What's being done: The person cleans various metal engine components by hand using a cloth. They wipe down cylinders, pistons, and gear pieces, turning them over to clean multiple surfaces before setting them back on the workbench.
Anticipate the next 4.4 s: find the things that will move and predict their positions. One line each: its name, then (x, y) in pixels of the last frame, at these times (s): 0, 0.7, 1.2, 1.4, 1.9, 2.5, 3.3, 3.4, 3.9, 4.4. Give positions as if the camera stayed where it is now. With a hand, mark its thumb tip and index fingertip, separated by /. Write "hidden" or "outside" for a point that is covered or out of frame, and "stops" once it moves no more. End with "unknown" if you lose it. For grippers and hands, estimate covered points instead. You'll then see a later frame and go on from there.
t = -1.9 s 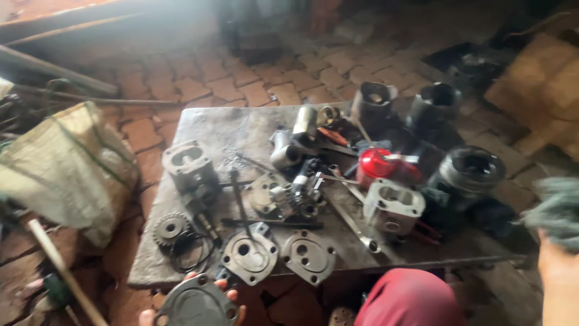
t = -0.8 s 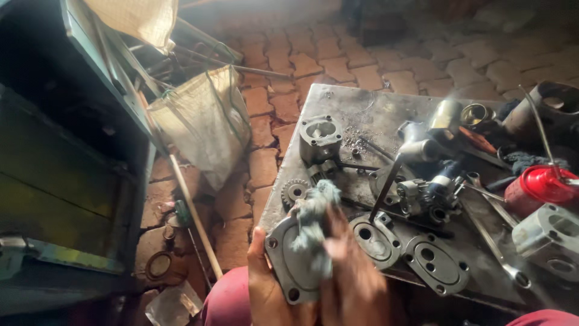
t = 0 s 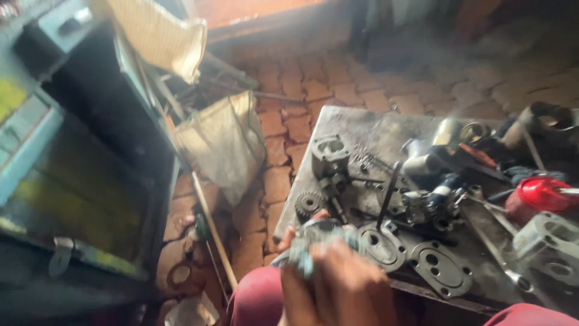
grey-green cleaning rag: (315, 246) (311, 222) (278, 243) (308, 211) (311, 258) (343, 242) (306, 253) (312, 263) (324, 224) (312, 232)
plain grey metal cover plate: (312, 240) (302, 263) (303, 265) (303, 266) (299, 252) (315, 253) (308, 253) (307, 252) (308, 256) (301, 255)
left hand: (285, 239)/(321, 222) (266, 246)/(299, 226) (266, 244)/(299, 223) (274, 244)/(302, 226) (269, 236)/(302, 216) (271, 233)/(324, 214) (275, 233)/(314, 214) (273, 236)/(312, 215) (273, 237)/(307, 226) (271, 243)/(307, 218)
right hand: (315, 252)/(310, 237) (322, 245)/(320, 230) (275, 260)/(268, 237) (315, 232)/(313, 218) (327, 269)/(329, 241) (353, 226)/(357, 221) (303, 273)/(291, 247) (301, 288)/(286, 264) (339, 245)/(339, 229) (314, 260)/(310, 236)

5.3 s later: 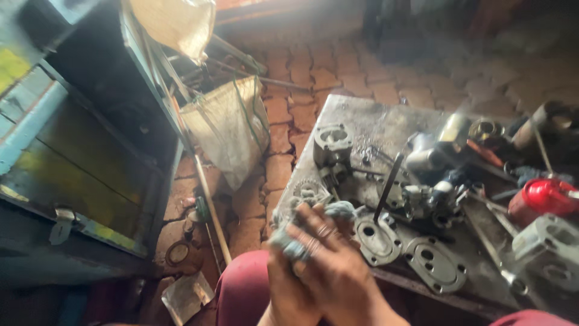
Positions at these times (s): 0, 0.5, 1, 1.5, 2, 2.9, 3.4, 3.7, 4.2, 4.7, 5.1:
grey-green cleaning rag: (303, 234) (476, 167) (571, 209) outside outside outside (439, 247) (445, 275) (415, 267) (379, 270) (379, 309)
plain grey metal cover plate: (292, 220) (288, 208) (291, 179) (403, 279) outside outside stops
metal plate with two port holes and oval seal groove: (435, 264) (435, 264) (435, 264) (435, 264) (435, 264) (435, 264) (435, 264) (428, 280) (396, 317) (379, 305) (376, 276)
left hand: (275, 227)/(318, 206) (256, 182)/(295, 184) (270, 149)/(286, 165) (364, 236)/(383, 241) (428, 312)/(418, 280) outside outside (387, 276)/(415, 292) (372, 268)/(422, 267) (357, 261)/(404, 259) (343, 247)/(383, 235)
right hand: (292, 261)/(283, 223) (462, 178)/(460, 175) (450, 234)/(463, 218) (410, 309)/(405, 291) outside outside (423, 287)/(434, 242) (416, 299)/(444, 262) (410, 313)/(413, 276) (395, 291)/(394, 279) (371, 320)/(375, 309)

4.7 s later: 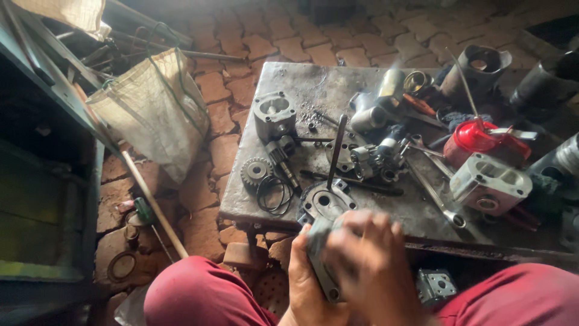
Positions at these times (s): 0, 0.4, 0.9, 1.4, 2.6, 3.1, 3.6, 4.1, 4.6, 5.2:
grey-green cleaning rag: (324, 234) (325, 272) (312, 214) (324, 213) (302, 256) (322, 271) (365, 276) (306, 222) (310, 261) (387, 189)
metal plate with two port holes and oval seal groove: (326, 267) (320, 240) (293, 232) (328, 252) (305, 237) (300, 244) (325, 243) (313, 239) (300, 235) (314, 254)
left hand: (301, 228)/(346, 218) (283, 218)/(322, 198) (257, 208)/(296, 180) (297, 217)/(327, 207) (278, 217)/(315, 199) (269, 223)/(299, 208) (274, 220)/(335, 201) (281, 223)/(322, 209) (264, 219)/(309, 203) (279, 227)/(323, 214)
right hand: (340, 250)/(338, 239) (318, 284)/(321, 273) (319, 221)/(323, 206) (330, 203)/(331, 192) (304, 254)/(306, 241) (314, 282)/(320, 249) (351, 235)/(341, 239) (313, 248)/(299, 222) (312, 294)/(302, 278) (388, 197)/(391, 180)

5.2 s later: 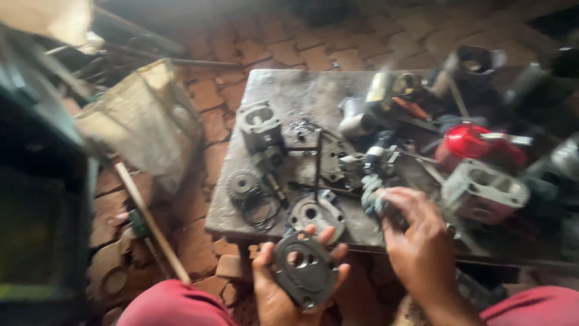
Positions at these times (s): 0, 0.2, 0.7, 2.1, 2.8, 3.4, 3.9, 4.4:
grey-green cleaning rag: (380, 201) (398, 196) (398, 196) (398, 196) (388, 192) (432, 135) (326, 150) (326, 150)
metal plate with two port holes and oval seal groove: (304, 270) (296, 268) (290, 262) (308, 259) (224, 261) (247, 261) (289, 264) (299, 265)
left hand: (266, 243)/(313, 228) (260, 238)/(308, 222) (255, 238)/(304, 229) (274, 232)/(322, 225) (183, 248)/(236, 221) (208, 242)/(258, 219) (253, 239)/(297, 224) (266, 240)/(308, 227)
right hand: (380, 211)/(382, 192) (379, 196)/(412, 168) (427, 220)/(437, 202) outside (402, 205)/(405, 180) (437, 160)/(438, 144) (417, 217)/(424, 206) (378, 214)/(390, 189)

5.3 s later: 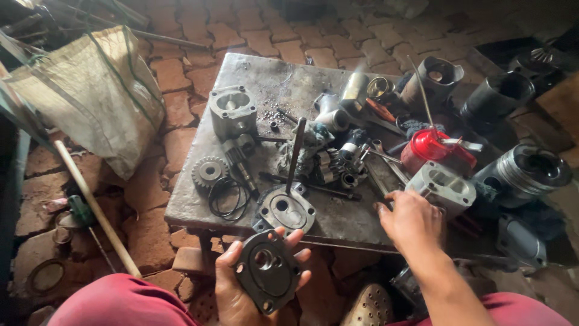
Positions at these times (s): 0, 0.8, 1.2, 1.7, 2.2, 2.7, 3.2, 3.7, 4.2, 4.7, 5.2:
metal plate with two port holes and oval seal groove: (268, 271) (269, 277) (269, 276) (274, 276) (282, 274) (283, 272) (281, 268) (279, 266) (278, 269) (292, 268) (340, 250)
small thin metal pin: hidden hidden hidden hidden hidden (298, 255) (298, 257) (292, 255) (288, 257) (306, 260) (331, 245)
left hand: (234, 244)/(280, 230) (231, 250)/(275, 239) (231, 250)/(275, 239) (236, 250)/(280, 241) (243, 247)/(286, 236) (247, 243)/(287, 236) (248, 239)/(294, 229) (246, 239)/(292, 235) (245, 242)/(293, 243) (260, 239)/(306, 241) (327, 234)/(333, 235)
right hand: (379, 207)/(388, 198) (381, 210)/(385, 202) (370, 211)/(380, 201) (363, 213)/(367, 209) (312, 263)/(304, 248) (311, 263)/(303, 249) (303, 263)/(303, 256) (299, 260)/(299, 252) (295, 262)/(296, 255) (313, 264)/(315, 257) (358, 241)/(364, 240)

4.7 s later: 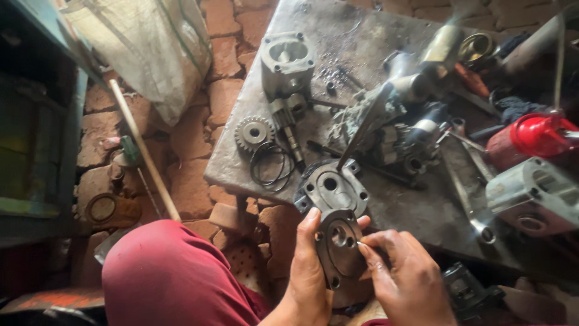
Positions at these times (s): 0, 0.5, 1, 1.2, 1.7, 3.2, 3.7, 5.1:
metal plate with two port holes and oval seal groove: (340, 248) (395, 236) (401, 214) (403, 206) stops
small thin metal pin: (358, 243) (391, 231) (421, 220) (426, 215) hidden (422, 211) hidden (427, 207)
left hand: (310, 212)/(362, 222) (388, 218)/(392, 219) (403, 250)/(370, 182) (407, 242)/(376, 183) (422, 248)/(413, 171) (413, 238)/(408, 168) (409, 243)/(406, 187) (419, 244)/(420, 180)
right hand: (367, 249)/(371, 242) (425, 232)/(431, 231) (429, 224)/(431, 218) (432, 220)/(434, 217) (433, 216)/(436, 214) (427, 215)/(432, 214) (425, 206)/(432, 207) (433, 210)/(438, 211)

